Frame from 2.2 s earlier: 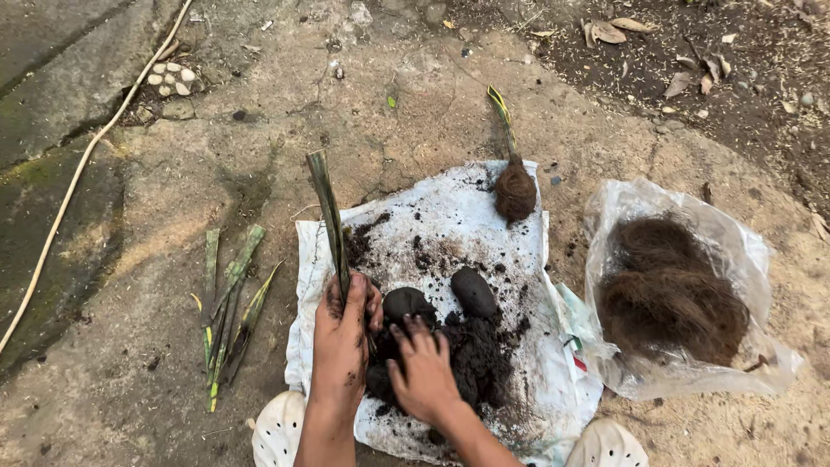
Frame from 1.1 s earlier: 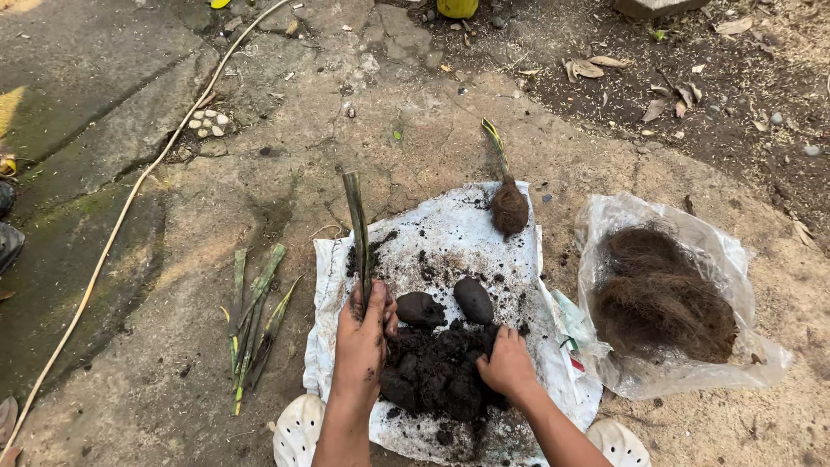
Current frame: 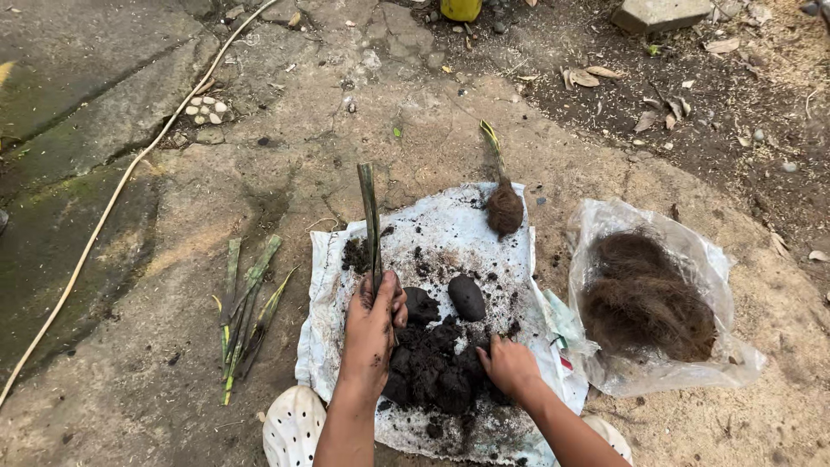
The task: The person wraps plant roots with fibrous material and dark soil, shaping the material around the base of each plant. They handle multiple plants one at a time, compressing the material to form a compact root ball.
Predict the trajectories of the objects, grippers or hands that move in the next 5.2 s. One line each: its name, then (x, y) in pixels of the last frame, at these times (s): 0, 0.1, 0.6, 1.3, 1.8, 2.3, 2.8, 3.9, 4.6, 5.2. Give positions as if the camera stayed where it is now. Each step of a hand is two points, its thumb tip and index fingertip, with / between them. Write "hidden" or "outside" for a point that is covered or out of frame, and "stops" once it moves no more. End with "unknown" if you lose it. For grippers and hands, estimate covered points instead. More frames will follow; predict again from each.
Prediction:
long green snake plant cutting with dark soil at its base: (373, 237) (378, 236) (378, 239) (383, 242) (396, 247) (403, 246) (406, 246) (500, 331) (466, 337) (413, 339)
left hand: (390, 275)/(395, 290) (395, 275)/(400, 288) (393, 279)/(399, 291) (397, 280)/(403, 290) (409, 283)/(415, 291) (417, 284)/(421, 295) (422, 285)/(427, 294) (524, 393)/(526, 400) (486, 384)/(513, 381) (432, 366)/(450, 377)
right hand: (471, 343)/(495, 341) (470, 347)/(499, 359) (467, 332)/(491, 351) (476, 362)/(485, 358) (489, 368)/(500, 339) (489, 372)/(465, 346) (447, 366)/(455, 342) (506, 399)/(476, 371) (465, 402)/(461, 358) (496, 408)/(500, 372)

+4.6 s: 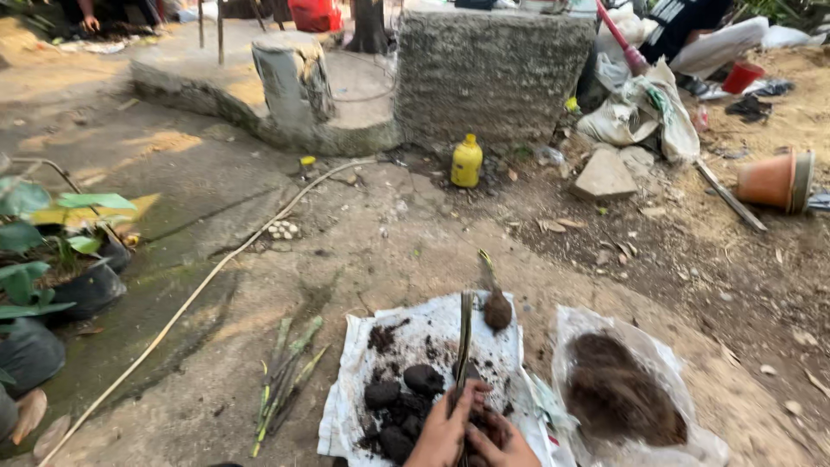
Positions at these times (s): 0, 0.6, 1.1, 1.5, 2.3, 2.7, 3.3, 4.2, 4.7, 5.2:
long green snake plant cutting with dark soil at its base: (463, 361) (428, 353) (439, 350) (434, 347) (402, 353) (423, 349) (395, 347) (399, 331) (410, 322) (381, 319)
left hand: (475, 378)/(494, 384) (440, 371)/(452, 382) (432, 368)/(463, 378) (427, 368)/(455, 376) (411, 363)/(430, 386) (432, 361)/(448, 381) (394, 362)/(420, 391) (389, 344)/(417, 367) (419, 354)/(438, 354) (373, 346)/(404, 368)
right hand: (463, 418)/(460, 391) (485, 418)/(488, 396) (468, 430)/(466, 410) (456, 429)/(458, 406) (445, 430)/(441, 411) (454, 421)/(457, 410) (430, 406)/(423, 392) outside (475, 458)/(480, 461) (417, 403)/(422, 396)

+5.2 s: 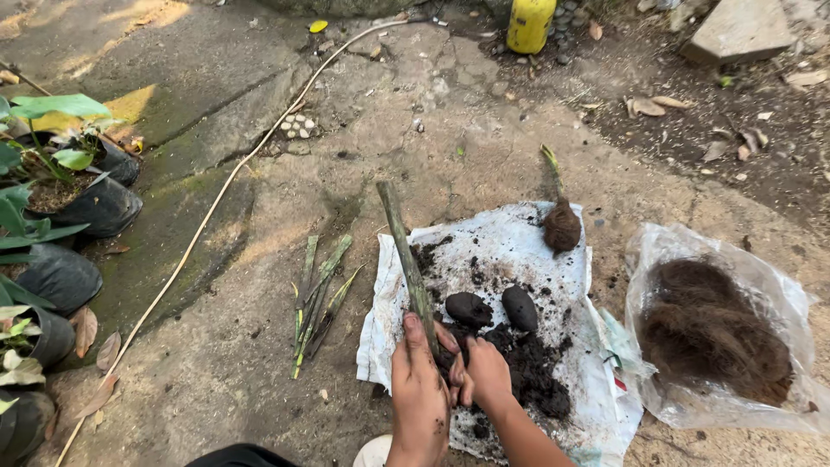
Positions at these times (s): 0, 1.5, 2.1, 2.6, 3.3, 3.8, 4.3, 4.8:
long green snake plant cutting with dark soil at its base: (414, 279) (434, 279) (438, 281) (428, 282) (438, 291) (468, 302) (504, 297) (520, 293)
left hand: (405, 319)/(447, 345) (422, 321)/(463, 350) (429, 321)/(469, 351) (448, 324)/(476, 340) (450, 322)/(488, 333) (503, 340)/(530, 338) (521, 361)/(547, 354) (543, 372)/(554, 352)
right hand: (461, 343)/(467, 334) (491, 350)/(490, 330) (489, 358)/(492, 344) (512, 372)/(512, 349) (495, 337)/(490, 347) (555, 388)/(549, 379) (544, 399)/(532, 381) (539, 400)/(534, 378)

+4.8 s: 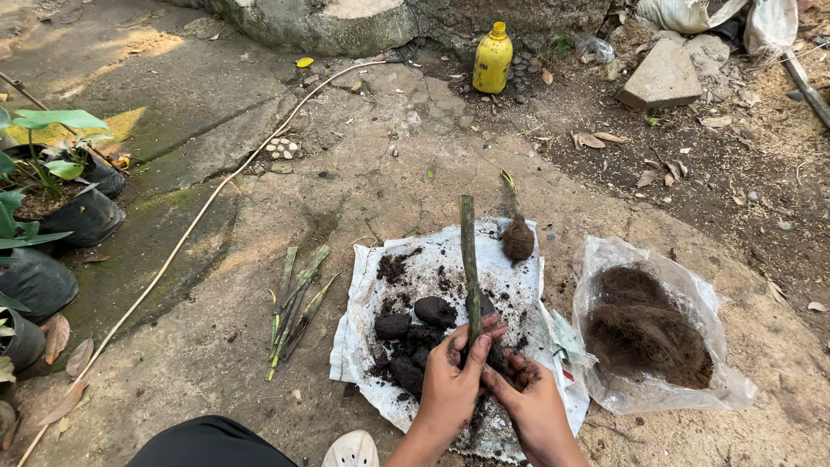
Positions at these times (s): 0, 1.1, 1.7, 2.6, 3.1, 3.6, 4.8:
long green snake plant cutting with dark soil at its base: (471, 279) (416, 282) (422, 290) (367, 291) (395, 271) (435, 277) (335, 238)
left hand: (485, 335)/(496, 323) (409, 305)/(441, 335) (438, 314)/(471, 322) (398, 298)/(412, 297) (393, 290)/(420, 326) (442, 309)/(444, 344) (349, 278)/(335, 295)
right hand: (489, 372)/(486, 356) (490, 361)/(486, 346) (464, 379)/(460, 352) (462, 372)/(454, 357) (489, 351)/(496, 327) (516, 334)/(510, 333) (530, 335)/(521, 332)

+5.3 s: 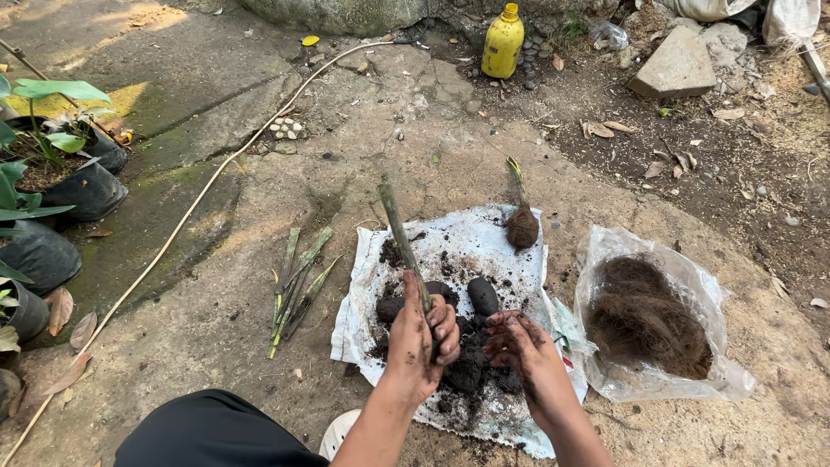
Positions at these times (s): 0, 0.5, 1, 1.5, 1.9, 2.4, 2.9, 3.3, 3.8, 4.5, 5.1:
long green snake plant cutting with dark soil at its base: (410, 262) (417, 274) (419, 272) (416, 265) (407, 270) (403, 284) (394, 283) (374, 273) (391, 263) (551, 312) (540, 317)
left hand: (408, 275)/(427, 321) (430, 281)/(445, 311) (429, 290)/(441, 326) (429, 277)/(439, 288) (430, 281)/(437, 300) (421, 289)/(442, 308) (410, 290)/(431, 307) (393, 278)/(407, 300) (399, 277)/(417, 313) (490, 323)/(512, 337) (467, 328)/(494, 338)
right hand: (510, 323)/(493, 321) (456, 371)/(478, 313) (457, 368)/(488, 311) (495, 330)/(495, 354) (476, 346)/(494, 353) (477, 351)/(458, 340) (459, 377)/(449, 341) (483, 350)/(471, 335) (478, 338)/(473, 330) (541, 314)/(528, 320) (537, 314)/(519, 319)

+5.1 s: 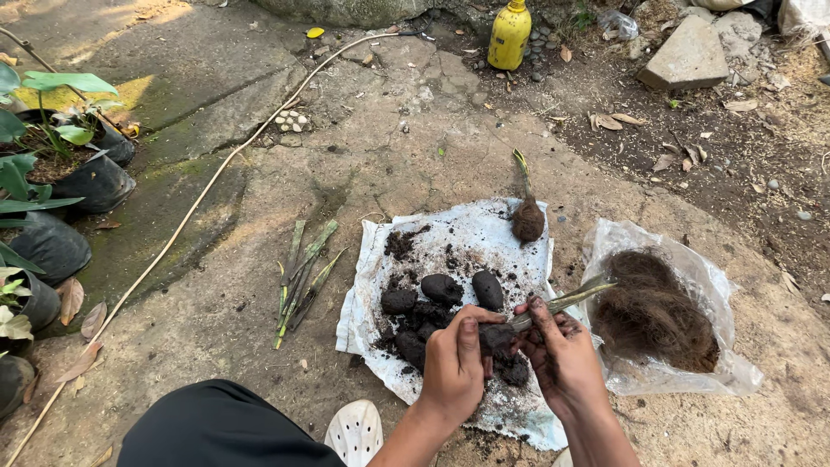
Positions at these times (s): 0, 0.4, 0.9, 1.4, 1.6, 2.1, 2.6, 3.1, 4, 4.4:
long green snake plant cutting with dark soil at its base: (545, 309) (572, 302) (536, 295) (532, 295) (534, 296) (539, 299) (544, 296) (546, 295) (526, 296) (426, 272)
left hand: (471, 319)/(499, 329) (522, 352)/(494, 295) (505, 343)/(484, 355) (513, 342)/(496, 362) (504, 325)/(510, 365) (505, 316)/(506, 366) (508, 315)/(511, 362) (514, 321)/(502, 362) (514, 330)/(487, 356) (442, 280)/(455, 310)
right hand: (542, 306)/(524, 311) (554, 300)/(539, 302) (520, 315)/(510, 311) (528, 318)/(521, 304) (534, 310)/(526, 301) (541, 311)/(533, 296) (545, 308)/(542, 299) (541, 307)/(541, 299) (513, 312)/(516, 310) (467, 359)/(477, 301)

